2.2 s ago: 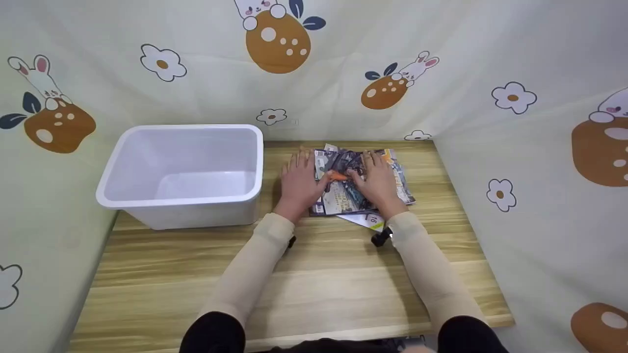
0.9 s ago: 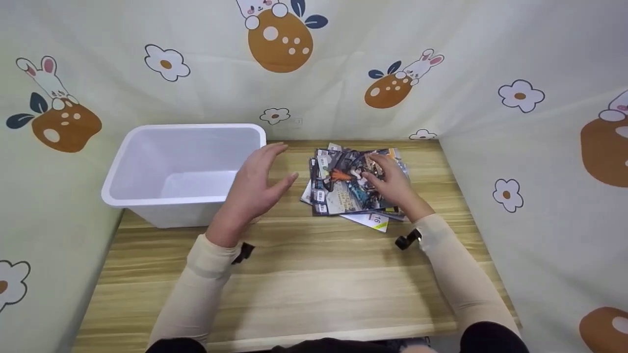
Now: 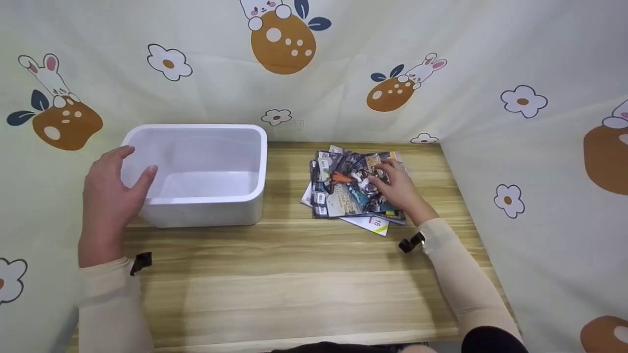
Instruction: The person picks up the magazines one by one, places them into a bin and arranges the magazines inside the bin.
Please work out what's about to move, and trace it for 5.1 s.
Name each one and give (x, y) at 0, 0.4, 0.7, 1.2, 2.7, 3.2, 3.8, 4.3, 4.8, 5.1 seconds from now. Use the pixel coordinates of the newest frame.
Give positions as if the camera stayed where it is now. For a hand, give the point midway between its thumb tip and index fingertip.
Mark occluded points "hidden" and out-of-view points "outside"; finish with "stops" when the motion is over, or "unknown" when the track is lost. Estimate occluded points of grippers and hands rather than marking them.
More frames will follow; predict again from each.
left hand: (141, 161) (129, 168) (135, 168) stops
right hand: (368, 175) (373, 175) (376, 176) (386, 177) (387, 175) (390, 176) (390, 176) (388, 177) (390, 173) (391, 170)

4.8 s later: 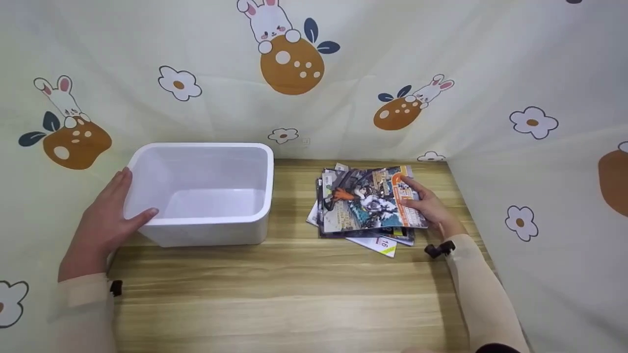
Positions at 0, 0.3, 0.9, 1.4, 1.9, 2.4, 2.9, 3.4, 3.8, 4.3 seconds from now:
colorful illustrated magazine with orange title: (372, 199) (370, 195) (365, 189) (360, 183) (353, 175) (344, 170) (323, 167) (300, 168) (281, 172) (260, 174)
right hand: (397, 192) (398, 189) (396, 184) (393, 177) (389, 168) (381, 163) (361, 158) (338, 158) (319, 161) (296, 161)

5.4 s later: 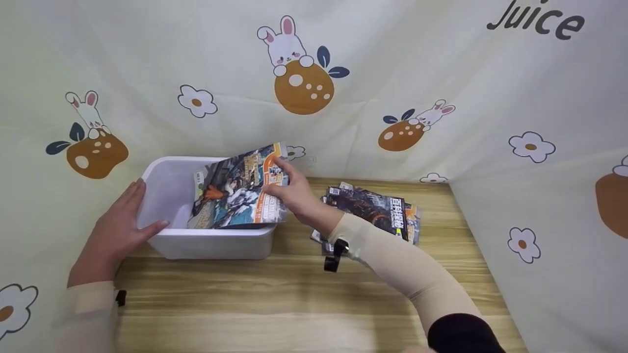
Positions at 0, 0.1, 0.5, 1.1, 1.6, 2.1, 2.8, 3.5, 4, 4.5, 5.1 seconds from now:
colorful illustrated magazine with orange title: (240, 191) (235, 190) (223, 190) (217, 192) (215, 195) (214, 197) (223, 203) (224, 211) stops
right hand: (263, 176) (259, 176) (247, 173) (236, 176) (235, 183) (236, 187) (240, 180) (285, 193) (352, 210) (394, 208) (392, 216)

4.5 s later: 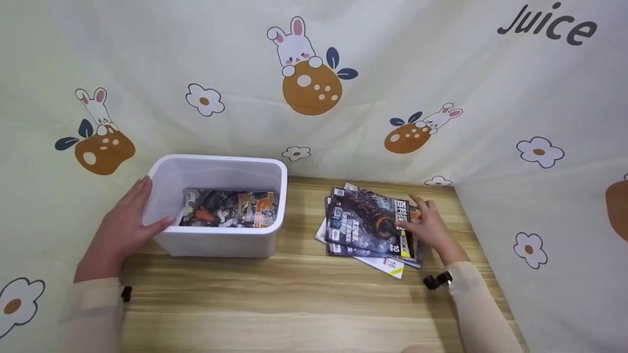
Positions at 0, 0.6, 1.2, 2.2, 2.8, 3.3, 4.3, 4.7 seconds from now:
right hand: (399, 211) (396, 218) (390, 223) (391, 220) (394, 214) stops

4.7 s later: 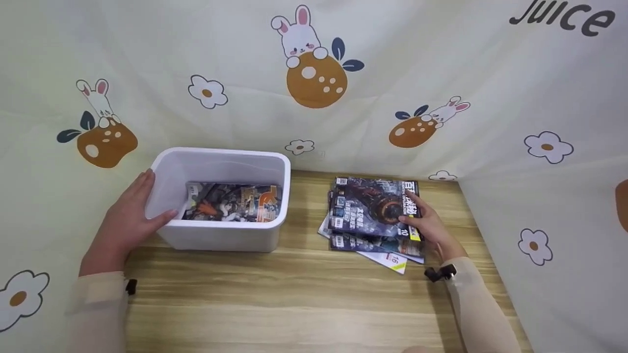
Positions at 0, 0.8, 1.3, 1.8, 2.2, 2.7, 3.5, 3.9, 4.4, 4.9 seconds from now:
dark magazine with white Chinese title: (375, 208) (363, 191) (349, 180) (324, 177) (305, 176) (275, 176) (249, 180) (238, 179) (224, 180) (221, 182)
right hand: (398, 207) (390, 192) (381, 181) (355, 175) (336, 174) (307, 172) (279, 173) (268, 172) (251, 173) (247, 172)

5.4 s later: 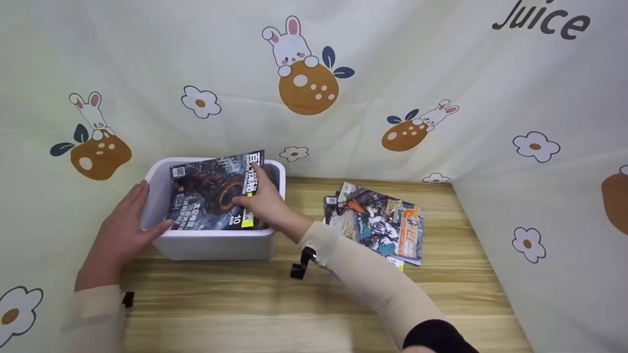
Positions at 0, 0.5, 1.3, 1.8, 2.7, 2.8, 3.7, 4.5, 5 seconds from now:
dark magazine with white Chinese title: (216, 195) (217, 197) (220, 209) stops
right hand: (239, 183) (238, 186) (233, 187) (276, 194) (398, 216) (405, 216) (402, 226) (404, 220) (405, 218)

